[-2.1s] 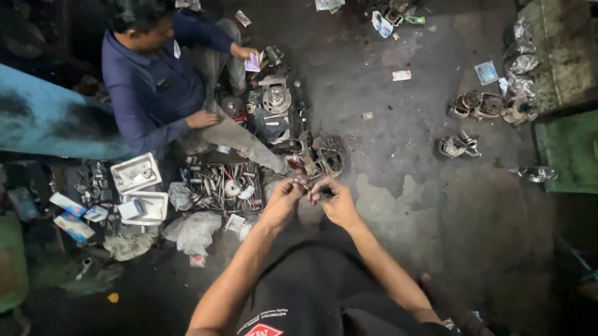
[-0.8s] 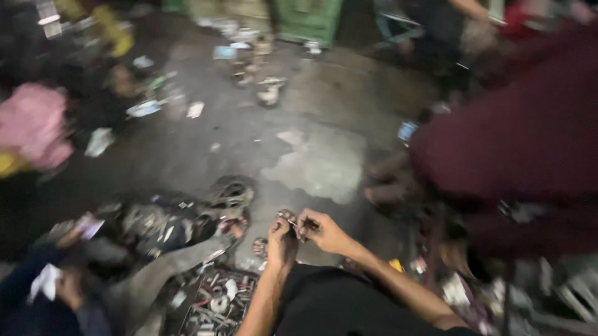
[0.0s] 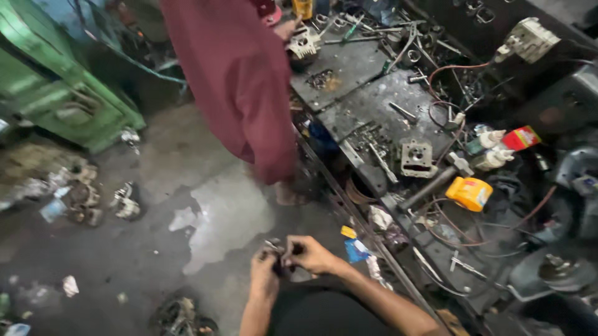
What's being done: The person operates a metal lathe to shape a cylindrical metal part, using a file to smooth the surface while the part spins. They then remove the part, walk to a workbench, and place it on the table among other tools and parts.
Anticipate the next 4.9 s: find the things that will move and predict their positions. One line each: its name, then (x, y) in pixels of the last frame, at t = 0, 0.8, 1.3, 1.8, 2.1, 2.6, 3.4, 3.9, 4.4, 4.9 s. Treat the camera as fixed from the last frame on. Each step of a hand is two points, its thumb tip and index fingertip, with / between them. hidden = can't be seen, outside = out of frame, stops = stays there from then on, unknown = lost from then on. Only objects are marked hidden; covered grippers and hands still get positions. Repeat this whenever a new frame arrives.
small cylindrical metal part: (273, 246) (259, 221) (284, 214) (324, 202) (344, 196) hidden hidden hidden hidden hidden
long stepped steel punch: (383, 163) (383, 163) (383, 163) (383, 163) (383, 163) (383, 163) (377, 97) (400, 87) stops
left hand: (265, 245)/(270, 240) (263, 227)/(267, 223) (275, 217)/(296, 200) (301, 247)/(307, 237) (345, 202)/(347, 199) (373, 189)/(386, 178) (396, 80)/(387, 78) (412, 132)/(407, 124) (411, 168)/(412, 134) (421, 145)/(420, 142)
right hand: (285, 260)/(289, 258) (272, 236)/(275, 237) (288, 226)/(302, 209) (321, 250)/(318, 245) (347, 235)/(347, 232) (490, 218)/(497, 219) (503, 217)/(520, 222) (501, 194)/(505, 192) (450, 168)/(452, 167) (421, 171)/(419, 172)

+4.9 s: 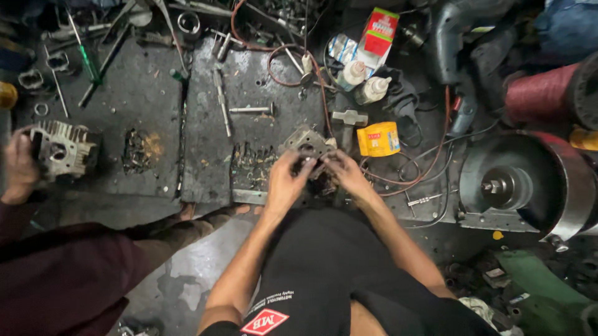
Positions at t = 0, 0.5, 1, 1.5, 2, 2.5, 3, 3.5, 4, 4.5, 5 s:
small cylindrical metal part: hidden hidden (265, 195) (269, 180) hidden hidden hidden hidden hidden hidden hidden
square metal cylinder head: (309, 151) (307, 153) (307, 153) (307, 153) (314, 149) (312, 159) (315, 161) (316, 170) (306, 161) (313, 157) (318, 160)
left hand: (307, 160)/(303, 154) (282, 199)/(273, 191) (265, 199)/(257, 188) (269, 164)/(273, 170) (326, 171)/(303, 143) (288, 157)/(268, 145) (299, 167)/(280, 153) (299, 171)/(286, 161) (304, 170)/(280, 156) (307, 170)/(305, 161) (319, 176)/(320, 167)
right hand: (328, 161)/(327, 161) (348, 150)/(346, 149) (333, 153)/(331, 152) (334, 153)/(333, 151) (354, 150)/(352, 147) (355, 150)/(353, 149) (336, 173)/(336, 159) (429, 134)/(422, 130) (429, 122)/(437, 117) (436, 140)/(442, 130) (323, 179)/(320, 161)

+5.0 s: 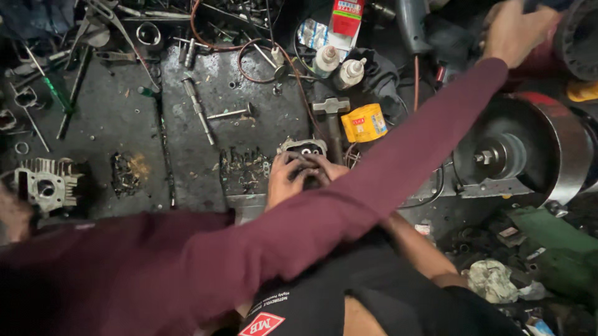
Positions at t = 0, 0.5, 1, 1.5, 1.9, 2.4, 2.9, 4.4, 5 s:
black drill power cord: hidden hidden (272, 161) (275, 173) (281, 175) (260, 160) (207, 144) (225, 147) (225, 147)
left hand: (308, 171)/(308, 161) (306, 179)/(307, 167) (291, 184)/(292, 175) (290, 174)/(294, 171) (296, 179)/(301, 177) (238, 174)/(245, 166) (6, 177)/(61, 132) (304, 199)/(318, 182) (311, 195)/(326, 175)
right hand: (314, 173)/(309, 154) (314, 172)/(311, 153) (350, 154)/(345, 146) (399, 125)/(398, 119) (386, 129)/(393, 118) (415, 101)/(403, 102) (378, 126)/(375, 110) (365, 136)/(363, 123) (373, 142)/(368, 133)

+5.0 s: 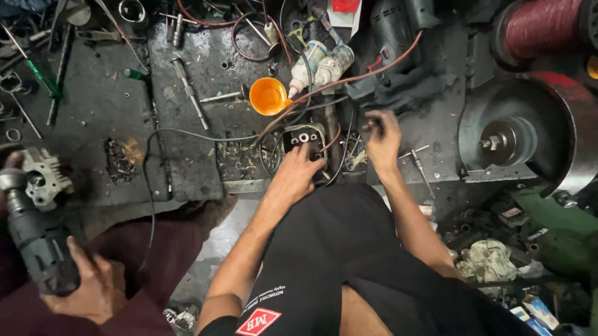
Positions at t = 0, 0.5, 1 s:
small cylindrical metal part: (324, 175) (294, 195) (287, 153)
black drill power cord: (210, 138) (210, 138) (223, 106)
red power cable: (322, 89) (322, 89) (316, 75)
left hand: (307, 182)/(322, 162) (282, 200)/(290, 184) (276, 160)/(279, 145)
right hand: (372, 126)/(367, 117) (343, 143)/(346, 143) (339, 114)/(328, 113)

